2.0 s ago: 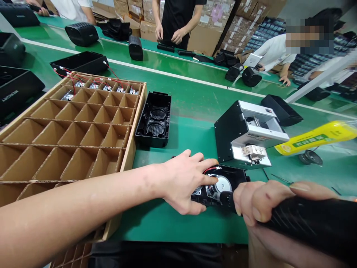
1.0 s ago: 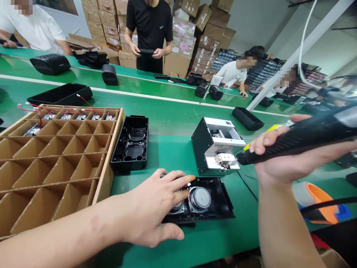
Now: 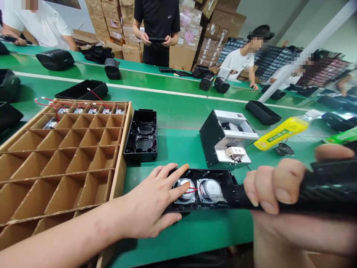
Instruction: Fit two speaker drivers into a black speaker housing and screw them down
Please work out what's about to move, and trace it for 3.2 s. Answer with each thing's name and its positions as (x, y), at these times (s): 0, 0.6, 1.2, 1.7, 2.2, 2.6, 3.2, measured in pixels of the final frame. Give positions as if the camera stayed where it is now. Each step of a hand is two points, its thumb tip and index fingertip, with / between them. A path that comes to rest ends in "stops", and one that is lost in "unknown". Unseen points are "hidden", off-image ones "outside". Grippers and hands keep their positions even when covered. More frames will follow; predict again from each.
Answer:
black electric screwdriver: (304, 190) (269, 184) (260, 198) (261, 200) (329, 142) (327, 135) (340, 136)
right hand: outside/(307, 154) (356, 205)/(260, 157) (292, 199)/(246, 174) (298, 216)/(239, 180) outside/(352, 106) outside/(303, 119) outside/(311, 117)

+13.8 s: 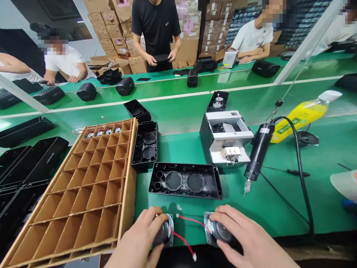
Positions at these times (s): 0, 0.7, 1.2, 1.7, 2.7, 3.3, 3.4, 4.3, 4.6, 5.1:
round speaker driver with red wire: (163, 230) (174, 177) (173, 179) (175, 179) (175, 178) (175, 178) (175, 178) (175, 179) (179, 183) (179, 183)
round speaker driver with red wire: (216, 229) (202, 180) (196, 180) (197, 181) (196, 179) (196, 180) (196, 180) (196, 181) (197, 186) (197, 186)
left hand: (152, 242)/(171, 220) (170, 186)/(177, 172) (170, 188)/(175, 176) (172, 186)/(177, 176) (174, 185)/(178, 177) (174, 185)/(178, 177) (174, 186)/(178, 177) (172, 186)/(177, 178) (169, 184)/(174, 165) (181, 192)/(198, 177)
right hand: (227, 236)/(211, 221) (204, 187)/(200, 173) (197, 187)/(192, 174) (200, 188)/(196, 174) (198, 185)/(195, 173) (199, 186)/(195, 174) (199, 187)/(195, 174) (198, 190)/(194, 175) (206, 185)/(200, 172) (261, 149)/(251, 152)

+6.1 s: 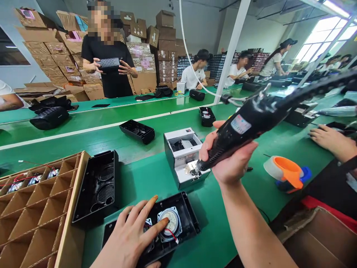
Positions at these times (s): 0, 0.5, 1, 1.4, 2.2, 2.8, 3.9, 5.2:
black electric screwdriver: (237, 132) (224, 144) (218, 168) (197, 157) (194, 160) (189, 163) (224, 139) (170, 173)
left hand: (145, 255)/(168, 221) (145, 257)/(168, 219) (152, 259)/(169, 220) (150, 255)/(170, 219) (149, 253)/(169, 218) (149, 256)/(170, 220) outside/(163, 226) outside/(164, 226)
right hand: (259, 137)/(216, 125) (248, 147)/(207, 133) (242, 145)/(213, 143) (214, 161)/(178, 155) (208, 162)/(175, 156) (201, 170)/(169, 168) (242, 141)/(206, 133) (182, 162)/(163, 144)

